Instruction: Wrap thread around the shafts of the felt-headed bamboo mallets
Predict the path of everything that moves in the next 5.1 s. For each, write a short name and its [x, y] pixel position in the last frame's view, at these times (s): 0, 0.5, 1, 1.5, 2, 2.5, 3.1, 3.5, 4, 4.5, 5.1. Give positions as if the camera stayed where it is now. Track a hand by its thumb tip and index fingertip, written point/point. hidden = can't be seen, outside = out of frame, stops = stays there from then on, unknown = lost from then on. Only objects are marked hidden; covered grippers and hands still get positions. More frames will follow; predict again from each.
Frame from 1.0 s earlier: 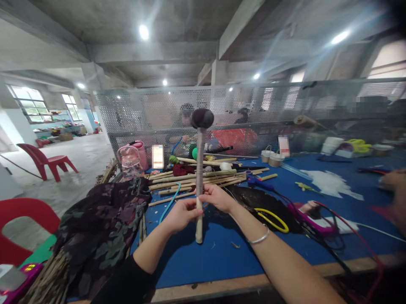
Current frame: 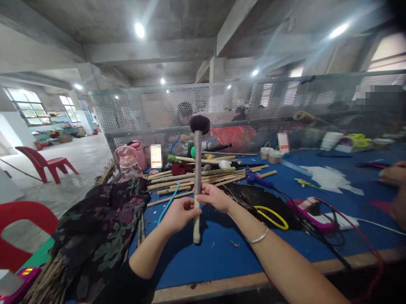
bamboo mallet with dark felt head: [198, 175] [198, 180] [201, 178] [197, 176] [197, 181] [197, 181] [194, 184] [196, 184] [193, 187] [198, 186] [197, 186]

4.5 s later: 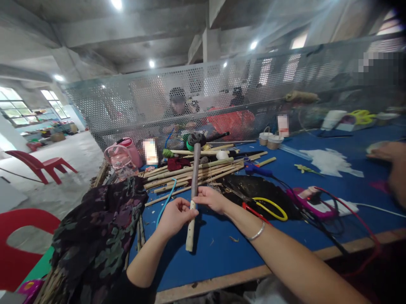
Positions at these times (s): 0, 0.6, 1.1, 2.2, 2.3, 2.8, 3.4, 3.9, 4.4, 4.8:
bamboo mallet with dark felt head: [194, 186] [192, 186] [196, 178] [196, 181] [199, 178] [193, 172] [146, 161] [154, 160] stops
gray thread: [210, 173] [210, 175] [208, 173] hidden hidden [207, 172] [189, 164] [185, 130] [195, 235] [219, 223]
left hand: [200, 211]/[191, 208] [201, 211]/[194, 209] [202, 211]/[196, 209] [202, 214]/[195, 211] [202, 213]/[200, 211] [185, 195]/[188, 201] [150, 187]/[158, 190] [156, 187]/[163, 196] stops
right hand: [191, 200]/[193, 199] [190, 200]/[192, 199] [191, 202]/[192, 196] [193, 201]/[195, 197] [195, 201]/[194, 196] [193, 197]/[191, 186] [208, 136]/[203, 144] [198, 65]/[187, 87] [242, 256]/[226, 253] [198, 181]/[197, 181]

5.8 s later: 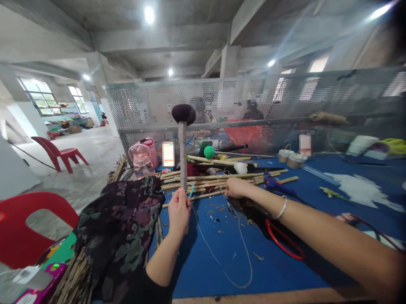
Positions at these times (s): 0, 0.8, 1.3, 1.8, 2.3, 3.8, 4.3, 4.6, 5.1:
bamboo mallet with dark felt head: [183, 167] [184, 168] [187, 169] [194, 176] [214, 183] [226, 183] [223, 183] [218, 188] [222, 188]
gray thread: [245, 247] [223, 200] [215, 215] [222, 224] [226, 227] [229, 227] [231, 225] [229, 226] hidden
left hand: [183, 188]/[187, 200] [183, 189]/[187, 200] [187, 190]/[191, 200] [193, 193]/[199, 197] [210, 203]/[210, 208] [225, 219]/[223, 219] [227, 218]/[219, 217] [224, 221]/[215, 217] [223, 223]/[214, 217]
right hand: [225, 194]/[228, 192] [223, 137]/[224, 141] [200, 174]/[202, 168] [209, 205]/[208, 209] [219, 195]/[211, 194] [216, 211]/[213, 204] [218, 209]/[215, 203] [213, 209]/[214, 204] [215, 210]/[216, 202]

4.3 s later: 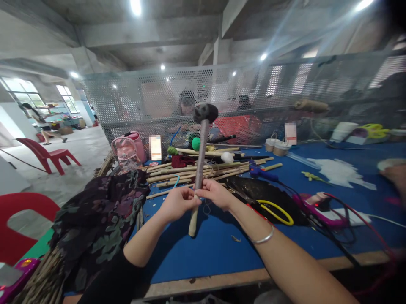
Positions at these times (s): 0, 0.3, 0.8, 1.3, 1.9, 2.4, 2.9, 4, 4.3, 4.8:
left hand: [203, 202]/[197, 202] [200, 204]/[194, 202] [200, 207]/[193, 203] [199, 207]/[192, 202] [200, 206]/[194, 205] [200, 208]/[197, 206] [199, 209]/[198, 206] [200, 205]/[201, 208] [200, 208]/[193, 203] [200, 209]/[192, 205]

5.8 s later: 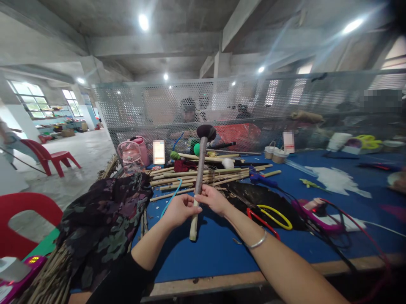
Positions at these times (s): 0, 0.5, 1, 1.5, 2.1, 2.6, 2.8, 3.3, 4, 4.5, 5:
bamboo mallet with dark felt head: [199, 179] [202, 177] [201, 178] [202, 176] [201, 178] [202, 172] [202, 174] [210, 171] [206, 175] [202, 178] [206, 177]
left hand: [205, 209]/[197, 206] [204, 211]/[197, 210] [205, 212]/[198, 210] [205, 213]/[198, 210] [202, 213]/[200, 205] [193, 193]/[195, 204] [194, 193]/[197, 204] [202, 197]/[202, 204] [203, 196]/[203, 204] [206, 205]/[204, 207] [205, 205]/[206, 208]
right hand: [193, 198]/[195, 193] [195, 198]/[197, 192] [195, 198]/[197, 193] [197, 200]/[198, 193] [197, 196]/[196, 195] [193, 198]/[192, 194] [194, 197]/[191, 194] [200, 191]/[200, 189] [199, 192]/[198, 190] [198, 196]/[199, 193] [199, 197]/[199, 194]

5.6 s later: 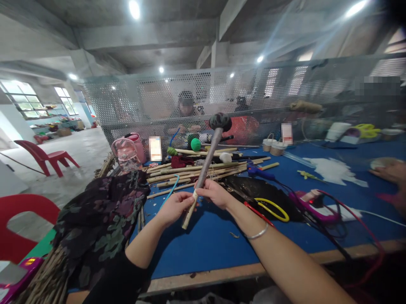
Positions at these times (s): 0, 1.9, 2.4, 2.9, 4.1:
bamboo mallet with dark felt head: [205, 170] [176, 161] [175, 161] stops
gray thread: hidden [236, 137] [233, 188] [230, 242] [232, 219]
left hand: [199, 199]/[199, 201] [173, 180]/[174, 178] stops
right hand: [195, 191]/[196, 188] [307, 70]/[273, 90] unknown

